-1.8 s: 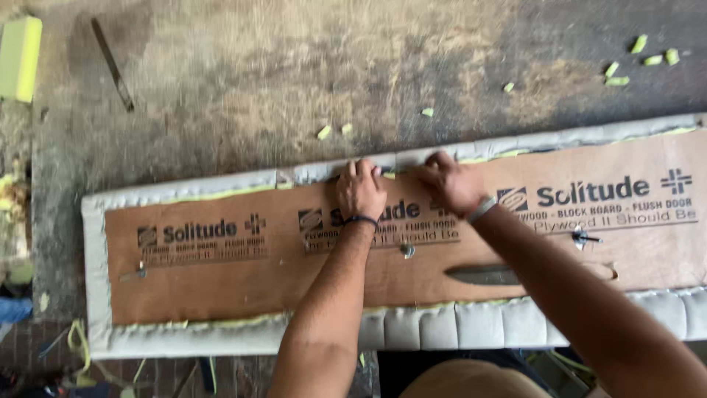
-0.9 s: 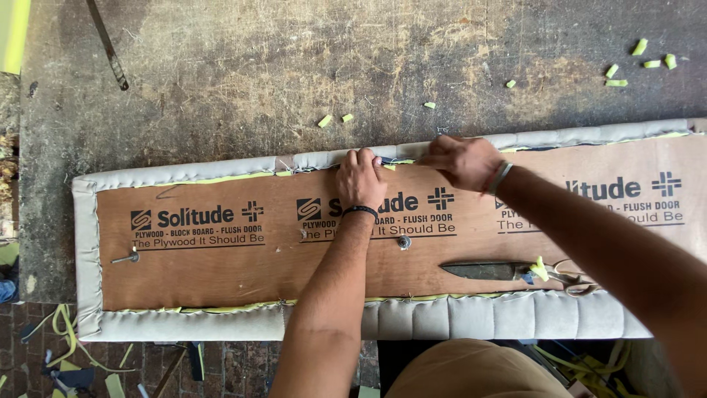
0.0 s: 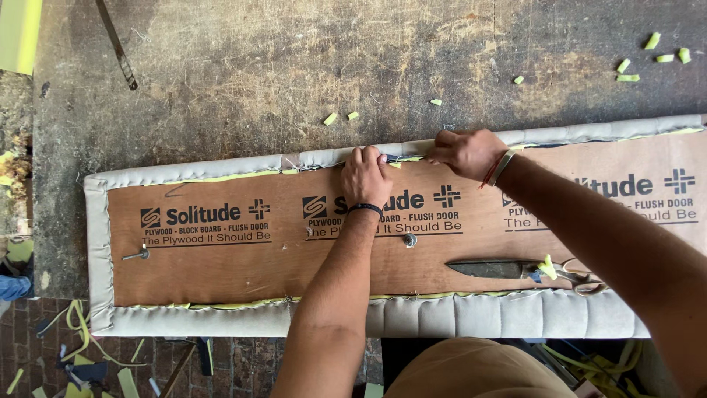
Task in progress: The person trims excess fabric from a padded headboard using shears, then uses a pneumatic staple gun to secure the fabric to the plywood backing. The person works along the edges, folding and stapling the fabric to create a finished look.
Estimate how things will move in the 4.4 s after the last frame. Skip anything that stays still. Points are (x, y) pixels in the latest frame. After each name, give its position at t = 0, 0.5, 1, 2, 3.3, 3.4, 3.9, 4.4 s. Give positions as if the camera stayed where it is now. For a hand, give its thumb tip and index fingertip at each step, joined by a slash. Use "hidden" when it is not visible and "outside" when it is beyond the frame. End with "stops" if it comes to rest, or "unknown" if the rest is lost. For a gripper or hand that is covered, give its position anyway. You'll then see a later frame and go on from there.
large metal shears: (530, 270) (530, 270) (530, 270) (533, 269) (430, 202) (433, 203) (436, 191) (414, 205)
thin white thread: hidden hidden hidden hidden (363, 175) (364, 176) (362, 179) (302, 180)
small yellow foam scrap: (415, 158) (476, 154) (470, 205) (409, 213) stops
left hand: (382, 155)/(375, 157) (384, 155)/(376, 158) (381, 155)/(378, 158) (388, 152)/(387, 153) (357, 185)/(362, 190) (361, 185)/(366, 191) (358, 194)/(362, 203) (310, 182)/(307, 180)
right hand: (439, 158)/(424, 154) (487, 151)/(489, 142) (473, 196)/(472, 195) (587, 281)/(569, 258) (437, 219)/(455, 233) (441, 223)/(460, 230) (451, 215)/(481, 216) (441, 226)/(467, 227)

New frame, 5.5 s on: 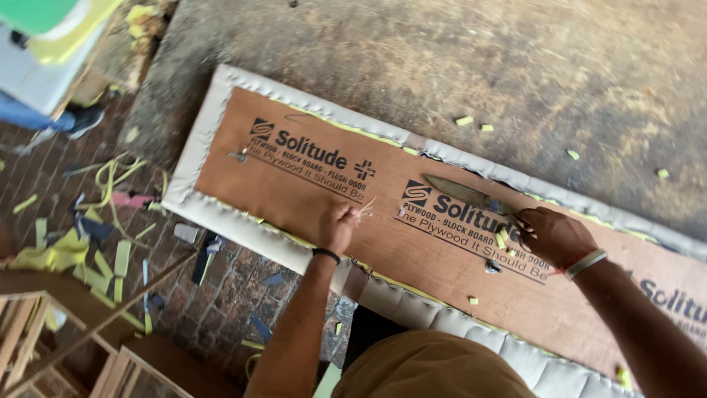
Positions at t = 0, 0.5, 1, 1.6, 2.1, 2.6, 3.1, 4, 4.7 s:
left hand: (355, 209)/(355, 215) (222, 273)/(196, 254) (297, 128)/(296, 115) (318, 110)/(317, 100) (321, 110)/(319, 99) (324, 112)/(321, 103) stops
right hand: (515, 236)/(516, 215) (423, 212)/(422, 197) (409, 169)/(416, 162) (415, 153)/(418, 165) (416, 151)/(420, 161) (404, 157)/(407, 171) (413, 157)/(416, 165) (384, 157)/(387, 162) (370, 148)/(381, 155)

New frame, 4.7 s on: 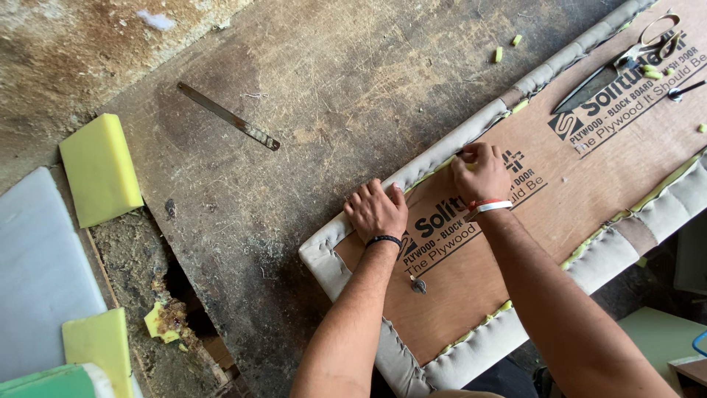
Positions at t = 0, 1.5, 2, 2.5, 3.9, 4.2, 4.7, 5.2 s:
large metal shears: (622, 62) (622, 62) (622, 62) (622, 62) (622, 62) (622, 62) (622, 62) (599, 99)
long yellow foam strip: (441, 167) (411, 187) (406, 215) (429, 251) outside outside hidden hidden
left hand: (393, 184)/(375, 183) (399, 183)/(381, 185) (392, 179)/(384, 177) (393, 176)/(382, 174) (704, 339)/outside (702, 314)/(701, 302) (621, 162)/(613, 154) (548, 126)/(547, 102)
right hand: (457, 158)/(466, 153) (434, 173)/(433, 170) (422, 185)/(427, 176) (453, 219)/(455, 219) outside outside outside outside

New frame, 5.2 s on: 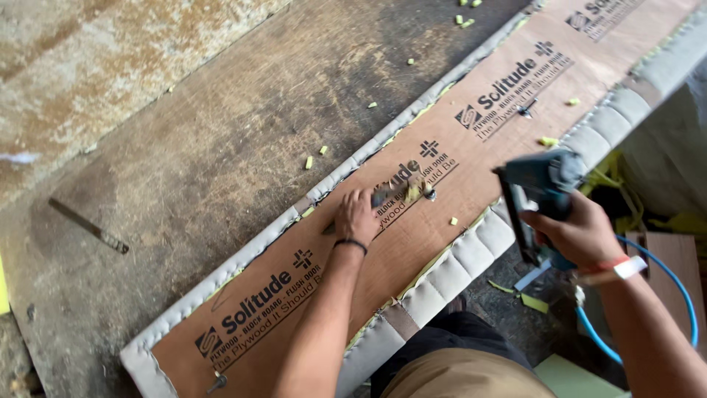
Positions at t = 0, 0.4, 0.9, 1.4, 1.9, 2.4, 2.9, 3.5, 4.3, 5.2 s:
large metal shears: (382, 197) (371, 240) stops
blue pneumatic staple gun: (544, 199) (425, 129) (409, 132) (396, 144) (382, 150) (356, 171) (335, 189) (317, 201) (285, 228) (263, 244)
left hand: (374, 211)/(371, 191) (386, 178)/(362, 157) (395, 183)/(373, 160) (382, 190)/(358, 168) (367, 203)/(339, 181) (362, 209)/(338, 188) (341, 222)/(319, 204) (317, 237)/(279, 225) (262, 286)/(236, 280) (255, 290)/(231, 293)
right hand: (526, 216)/(538, 214) (418, 144)/(428, 144) (412, 148)/(423, 150) (402, 155)/(412, 156) (388, 163)/(400, 164) (370, 180)/(380, 179) (349, 198)/(360, 196) (330, 208)/(339, 206) (303, 234)/(313, 228) (282, 248)/(296, 245)

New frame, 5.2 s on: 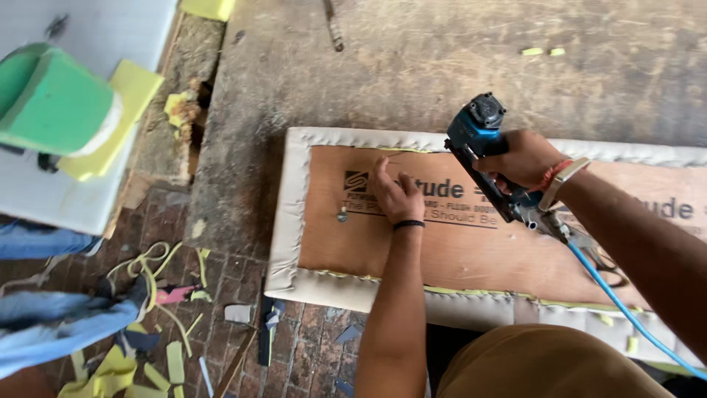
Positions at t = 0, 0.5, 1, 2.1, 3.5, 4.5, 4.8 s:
blue pneumatic staple gun: (489, 149) (622, 215) outside outside outside outside outside
left hand: (402, 174)/(384, 158) (402, 168)/(382, 156) (535, 204)/(527, 188) outside outside outside outside
right hand: (478, 166)/(490, 173) (604, 222)/(615, 235) outside outside outside outside outside

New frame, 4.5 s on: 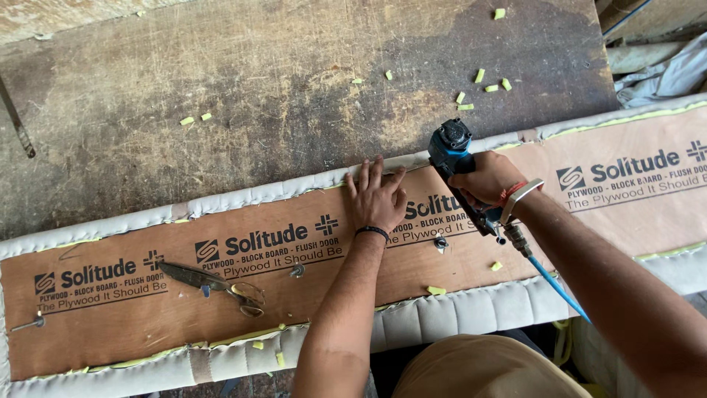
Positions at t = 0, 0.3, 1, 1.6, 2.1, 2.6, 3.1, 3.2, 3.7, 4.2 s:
blue pneumatic staple gun: (461, 169) (452, 170) (546, 193) (534, 152) (529, 156) (567, 152) (550, 156) (548, 157) (540, 156) (582, 182)
left hand: (401, 191)/(402, 169) (390, 185)/(385, 163) (396, 178)/(387, 159) (484, 168)/(485, 160) (464, 159)/(468, 149) (475, 170)/(481, 151) (474, 169)/(480, 150) (474, 169)/(480, 149) (473, 168)/(479, 149) (464, 167)/(468, 149)
right hand: (453, 183)/(464, 193) (447, 185)/(460, 195) (530, 198)/(541, 212) (522, 163)/(533, 173) (517, 168)/(527, 177) (554, 162)/(564, 174) (540, 167)/(547, 176) (537, 167)/(546, 178) (529, 169)/(536, 178) (571, 191)/(578, 198)

